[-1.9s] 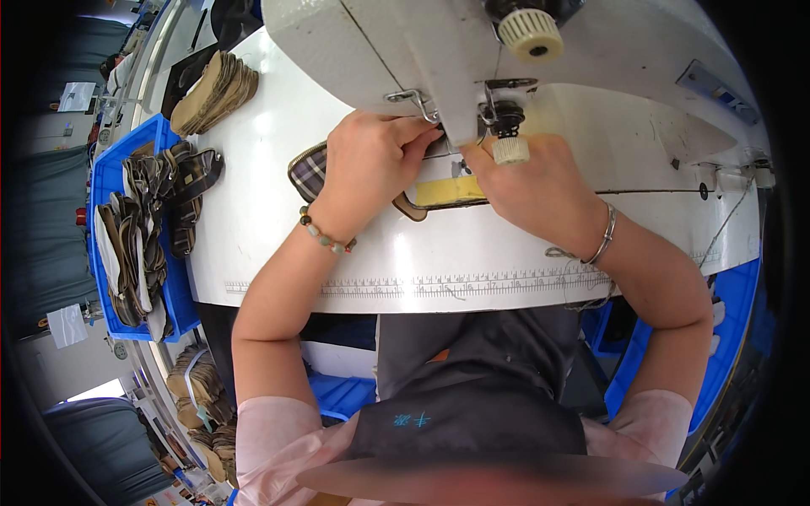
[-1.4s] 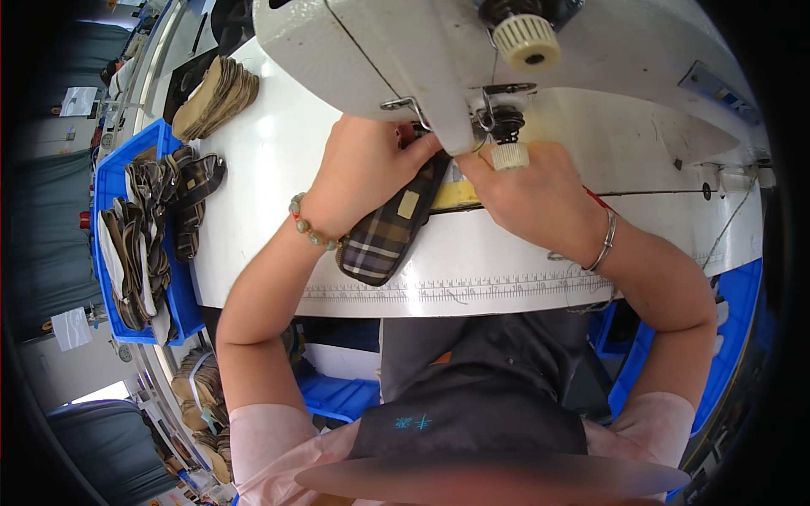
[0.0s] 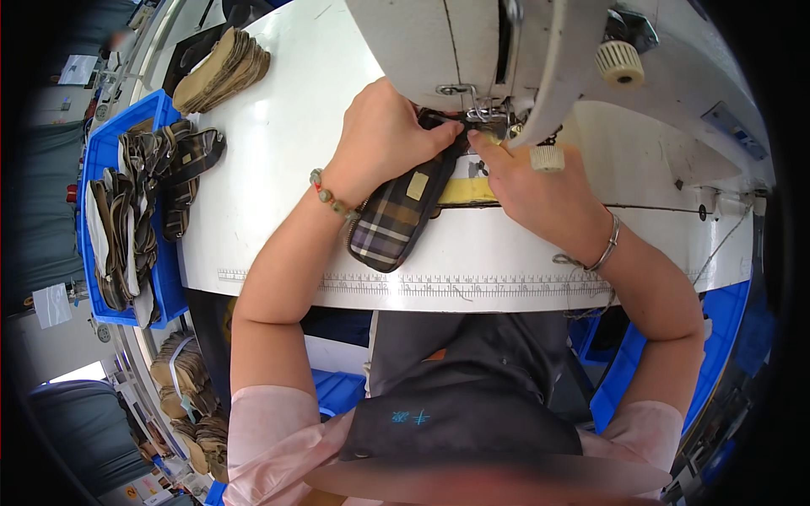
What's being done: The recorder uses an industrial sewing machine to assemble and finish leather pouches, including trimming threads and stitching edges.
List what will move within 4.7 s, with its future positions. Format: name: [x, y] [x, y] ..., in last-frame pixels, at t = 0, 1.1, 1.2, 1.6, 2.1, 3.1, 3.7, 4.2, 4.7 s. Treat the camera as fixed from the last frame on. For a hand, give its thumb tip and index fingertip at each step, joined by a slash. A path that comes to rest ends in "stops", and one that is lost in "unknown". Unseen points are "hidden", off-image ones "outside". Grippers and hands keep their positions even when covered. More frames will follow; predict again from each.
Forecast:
plaid zippered pouch: [405, 200] [433, 208] [433, 207] [436, 213] [442, 203] [400, 223] [435, 257] [518, 212] [550, 239]
left hand: [453, 130]/[445, 109] [440, 129]/[434, 103] [435, 131]/[431, 107] [429, 174]/[457, 148] [426, 155]/[461, 133] [378, 190]/[373, 163] [392, 297]/[381, 282] [318, 289]/[335, 245] [433, 313]/[441, 280]
right hand: [504, 167]/[479, 134] [484, 202]/[468, 172] [484, 205]/[467, 172] [477, 198]/[482, 191] [486, 192]/[475, 163] [480, 218]/[481, 202] [470, 283]/[452, 275] [597, 256]/[592, 227] [599, 298]/[602, 262]

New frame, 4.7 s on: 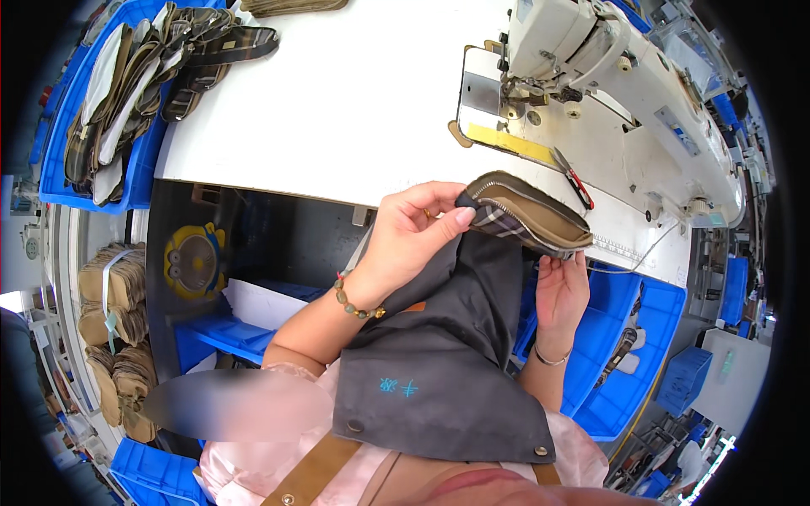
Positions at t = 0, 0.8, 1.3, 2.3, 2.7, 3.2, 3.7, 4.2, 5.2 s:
plaid zippered pouch: [525, 215] [526, 219] [526, 237] [641, 314] stops
plaid zippered pouch: [235, 46] [235, 46] [235, 46] [235, 46] [235, 46] [234, 51] [348, 123] [441, 220] [448, 242]
red-handled thread snips: [573, 178] [573, 178] [573, 178] [568, 172] [620, 196] stops
left hand: [464, 212]/[473, 188] [464, 212]/[468, 191] [437, 208]/[441, 180] outside [298, 489]/[307, 464] [260, 58]/[262, 45] [353, 160]/[361, 149] [446, 246]/[437, 216] [443, 244]/[445, 230]
right hand: [569, 255]/[572, 228] [568, 253]/[570, 227] [617, 275]/[615, 256] [559, 185]/[567, 176] [618, 204]/[623, 201] [620, 200]/[625, 195] [589, 204]/[584, 199] [468, 243]/[471, 230] [464, 252]/[465, 237]

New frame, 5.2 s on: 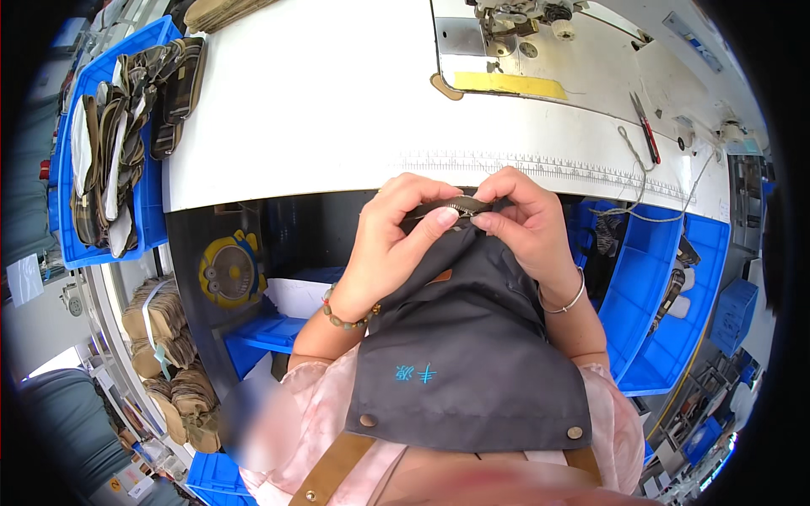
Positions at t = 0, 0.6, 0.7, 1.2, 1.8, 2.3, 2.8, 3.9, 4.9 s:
plaid zippered pouch: [453, 215] [454, 222] [456, 222] [472, 224] [453, 240] [465, 254] [467, 256] [478, 258] [472, 258]
red-handled thread snips: [645, 128] [645, 128] [645, 128] [645, 128] [645, 128] [645, 128] [645, 128] [645, 128] [521, 200]
left hand: [452, 215]/[452, 199] [453, 217]/[451, 209] [453, 220]/[452, 211] [362, 203]/[395, 195] [398, 206]/[413, 201] [438, 221]/[445, 220] [391, 193]/[400, 201] [465, 237]/[463, 211] [463, 221]/[465, 211]
right hand: [479, 218]/[477, 202] [473, 231]/[467, 206] [473, 229]/[467, 207] [573, 205]/[570, 200] [546, 237]/[514, 246] [469, 230]/[461, 228] [472, 231]/[465, 231] [501, 207]/[497, 204] [479, 219]/[482, 209]

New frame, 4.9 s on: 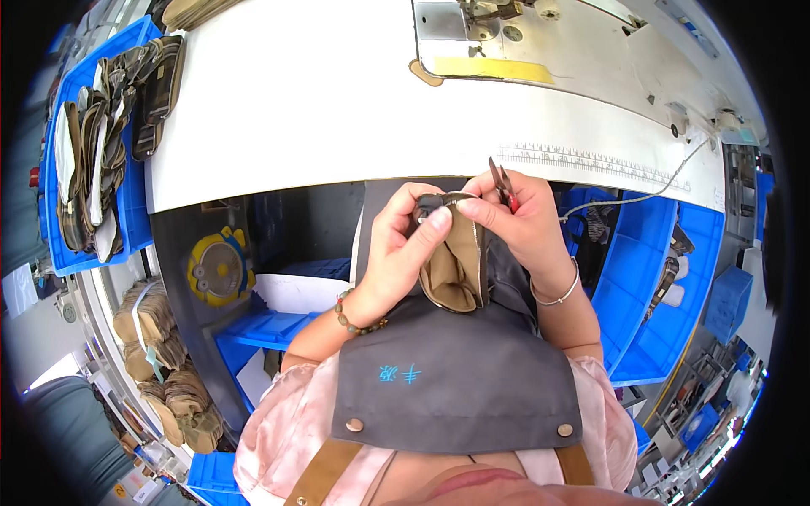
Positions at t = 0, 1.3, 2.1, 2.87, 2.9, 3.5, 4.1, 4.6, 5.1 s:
red-handled thread snips: [505, 188] [480, 213] [488, 201] [481, 208] [480, 208] [467, 249] [461, 271] [476, 252] [483, 221]
left hand: [444, 211]/[447, 201] [430, 205]/[446, 207] [435, 215]/[450, 208] [433, 218]/[447, 206] [433, 218]/[447, 205] [442, 227]/[453, 213] [447, 231]/[450, 218] [438, 222]/[441, 210] [427, 221]/[433, 216]
right hand: [461, 209]/[464, 199] [482, 221]/[477, 195] [488, 210]/[489, 182] [482, 219]/[479, 194] [481, 219]/[479, 194] [471, 232]/[465, 206] [467, 249]/[462, 224] [467, 230]/[468, 209] [458, 230]/[456, 228]

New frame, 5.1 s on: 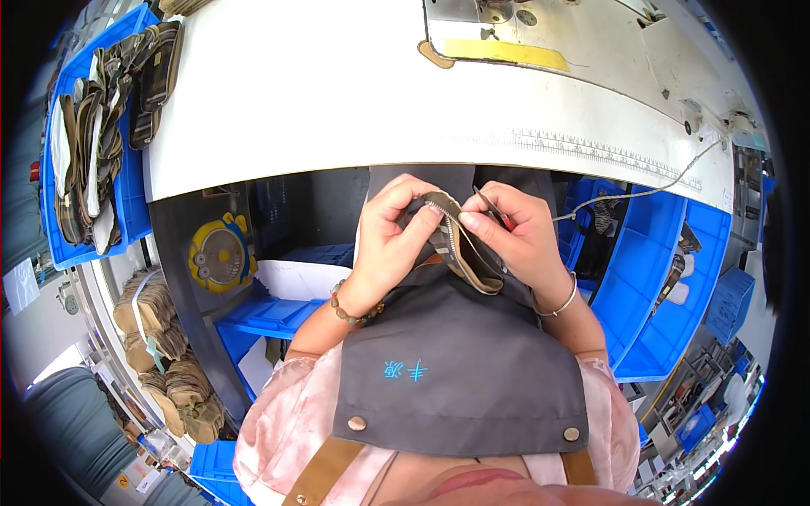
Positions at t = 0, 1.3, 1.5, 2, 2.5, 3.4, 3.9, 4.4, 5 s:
plaid zippered pouch: [458, 243] [447, 233] [447, 233] [448, 232] [447, 233] [445, 232] [446, 234] [454, 248] [455, 244]
red-handled thread snips: [495, 210] [465, 206] [464, 206] [463, 203] [462, 205] [461, 206] [478, 203] [461, 248] [499, 200]
left hand: [435, 208]/[441, 203] [422, 198]/[432, 191] [423, 198]/[433, 193] [426, 203]/[434, 199] [429, 204]/[435, 198] [428, 205]/[434, 197] [434, 206]/[438, 202] [445, 224]/[447, 213] [433, 202]/[440, 196]
right hand: [467, 219]/[465, 216] [472, 219]/[467, 192] [471, 220]/[466, 195] [470, 215]/[466, 192] [471, 216]/[467, 190] [469, 218]/[464, 192] [468, 206]/[469, 180] [460, 230]/[464, 206] [466, 208]/[474, 197]

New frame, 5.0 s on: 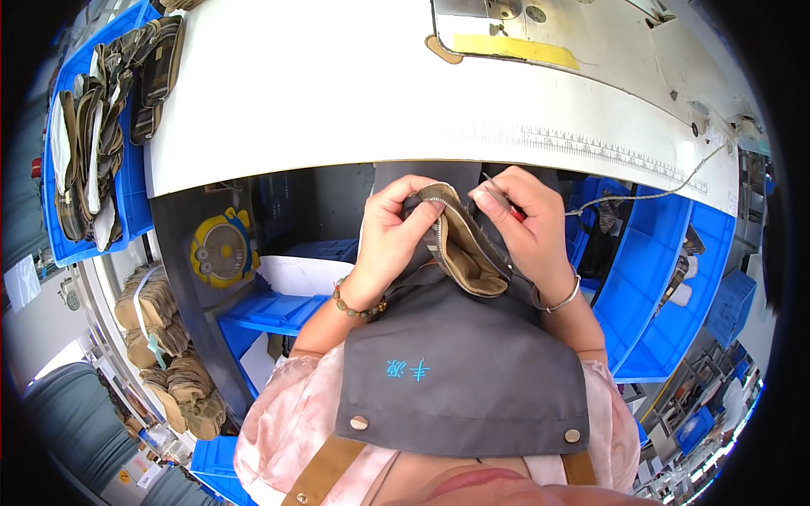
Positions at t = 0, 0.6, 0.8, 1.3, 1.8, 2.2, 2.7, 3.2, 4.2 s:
plaid zippered pouch: [461, 243] [464, 246] [464, 245] [459, 238] [456, 237] [424, 214] [404, 209] [398, 205] [340, 155]
red-handled thread snips: [506, 200] [485, 209] [485, 209] [486, 211] [485, 212] [533, 183] [521, 188] [509, 204] [625, 102]
left hand: [439, 200]/[447, 194] [446, 210]/[448, 206] [442, 205]/[446, 205] [430, 198]/[436, 195] [417, 191]/[424, 183] [334, 178]/[349, 168] [329, 183]/[348, 172] [331, 182]/[350, 172] [347, 109]/[348, 110]
right hand: [473, 207]/[481, 196] [458, 217]/[463, 211] [457, 218]/[463, 211] [457, 217]/[466, 214] [459, 221]/[462, 213] [513, 187]/[493, 197] [502, 198]/[479, 205] [474, 226]/[468, 212] [614, 105]/[627, 89]

